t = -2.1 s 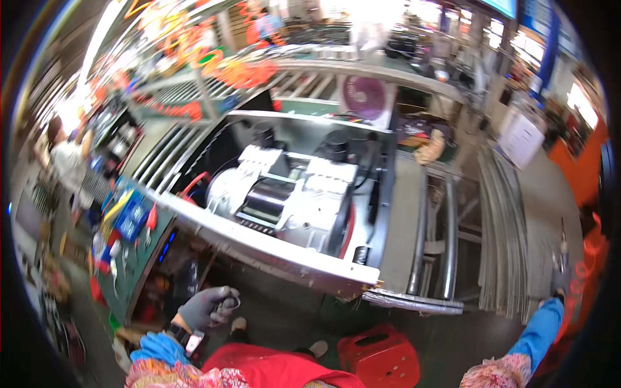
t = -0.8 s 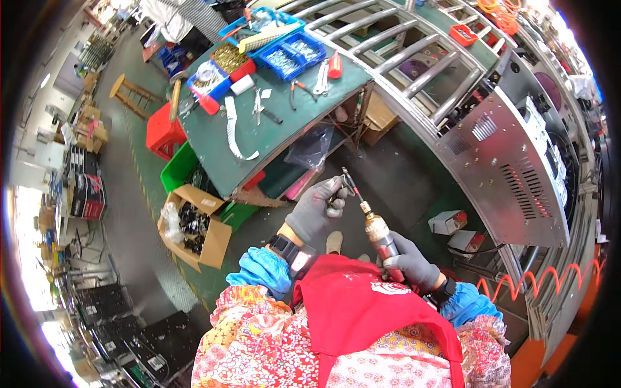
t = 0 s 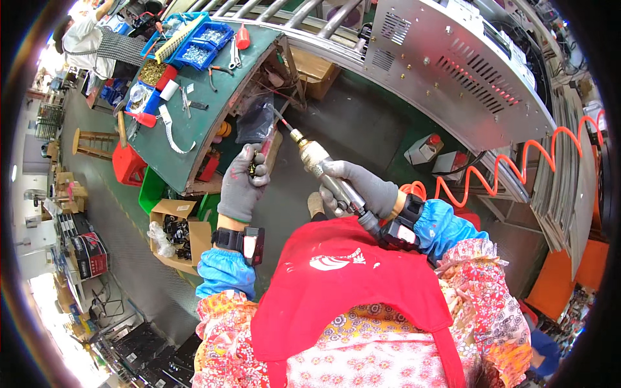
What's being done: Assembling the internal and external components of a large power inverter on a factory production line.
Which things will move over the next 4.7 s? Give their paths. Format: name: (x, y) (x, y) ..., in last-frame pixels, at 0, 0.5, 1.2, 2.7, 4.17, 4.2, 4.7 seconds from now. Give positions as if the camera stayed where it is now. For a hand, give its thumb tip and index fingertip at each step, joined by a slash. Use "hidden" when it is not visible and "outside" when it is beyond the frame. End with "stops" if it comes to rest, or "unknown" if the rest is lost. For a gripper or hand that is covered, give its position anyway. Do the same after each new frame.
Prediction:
pneumatic screwdriver: (328, 175) (326, 208) (311, 219) (209, 234) (482, 272) (484, 271) (501, 246)
swivel caster wheel: hidden hidden hidden hidden (521, 181) (522, 180) (532, 168)
left hand: (244, 146)/(255, 147) (235, 143)/(247, 148) (233, 172)/(246, 167) (188, 220)/(189, 227) (512, 188)/(504, 192) (515, 186)/(507, 189) (531, 183)/(524, 179)
right hand: (326, 167)/(321, 179) (325, 230)/(316, 192) (325, 220)/(316, 220) (203, 245)/(220, 237) (468, 280)/(471, 257) (473, 277)/(476, 253) (495, 247)/(493, 228)

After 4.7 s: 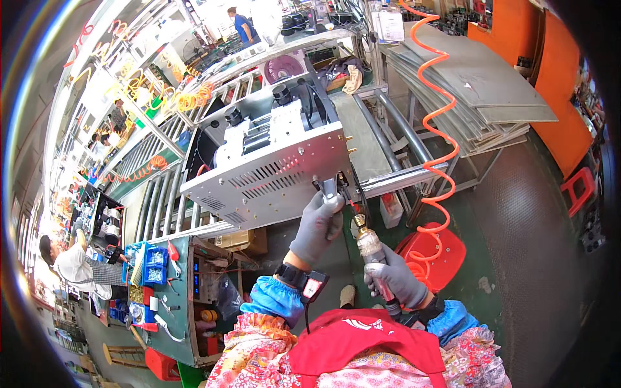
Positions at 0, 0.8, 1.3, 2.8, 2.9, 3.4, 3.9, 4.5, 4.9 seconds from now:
pneumatic screwdriver: (375, 260) (358, 220) (354, 215) (361, 260) (360, 261) (358, 264) (368, 246) (344, 227) (339, 222)
swivel caster wheel: (331, 187) (319, 154) (319, 151) (325, 157) stops
left hand: (338, 198)/(339, 199) (330, 157)/(331, 159) (332, 157)/(333, 158) (302, 193)/(316, 192) (301, 194)/(314, 195) (302, 190)/(312, 204) (320, 174)/(331, 180) (327, 161)/(331, 163) (326, 156)/(329, 164)
right hand: (367, 267)/(365, 252) (349, 210)/(347, 213) (350, 197)/(345, 207) (355, 278)/(354, 253) (355, 279)/(354, 255) (354, 283)/(352, 256) (366, 252)/(359, 245) (336, 232)/(336, 225) (329, 221)/(332, 218)

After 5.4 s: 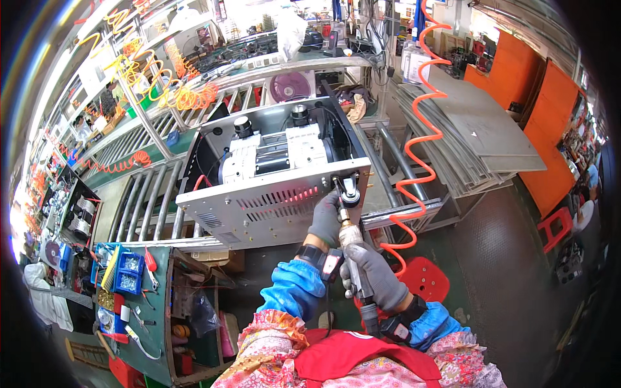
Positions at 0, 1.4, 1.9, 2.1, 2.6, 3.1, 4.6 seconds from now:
pneumatic screwdriver: (355, 256) (374, 302) (378, 297) (388, 280) (376, 258) stops
left hand: (348, 200)/(350, 192) (329, 227)/(330, 236) (342, 214)/(344, 222) (336, 203)/(342, 212) (349, 196)/(350, 206) stops
right hand: (350, 250)/(345, 253) (371, 317)/(364, 294) (374, 306)/(363, 288) (380, 287)/(376, 271) (368, 258)/(366, 250) (368, 257)/(366, 250) (375, 247)/(367, 250)

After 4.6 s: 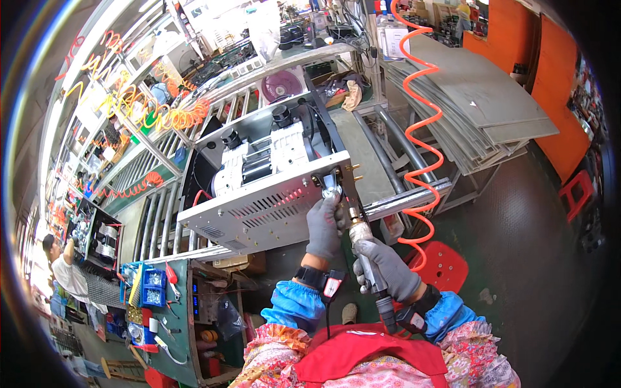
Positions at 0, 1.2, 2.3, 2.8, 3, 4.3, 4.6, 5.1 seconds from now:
pneumatic screwdriver: (367, 254) (367, 255) (363, 256) (364, 254) (364, 254) (370, 299) (368, 299) (359, 287)
left hand: (334, 194)/(340, 202) (337, 240)/(347, 244) (368, 284)/(371, 283) (359, 284)/(363, 275) (348, 275)/(353, 267) (316, 231)/(327, 231) (314, 231)/(321, 232) (311, 216)/(323, 222)
right hand: (362, 245)/(356, 248) (358, 247)/(353, 245) (357, 244)/(354, 246) (356, 245)/(352, 245) (355, 247)/(350, 245) (364, 318)/(361, 288) (365, 315)/(360, 292) (351, 294)/(347, 274)

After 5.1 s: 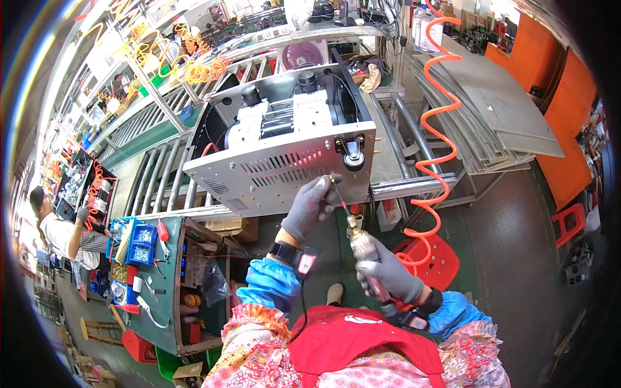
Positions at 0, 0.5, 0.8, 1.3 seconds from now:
pneumatic screwdriver: (368, 258) (357, 232) (357, 228) (355, 227)
left hand: (329, 179)/(338, 188) (348, 207)/(359, 223) (350, 209)/(357, 218) (347, 203)/(355, 215)
right hand: (360, 263)/(356, 244) (348, 226)/(347, 216) (351, 218)/(343, 220) (348, 217)/(343, 216)

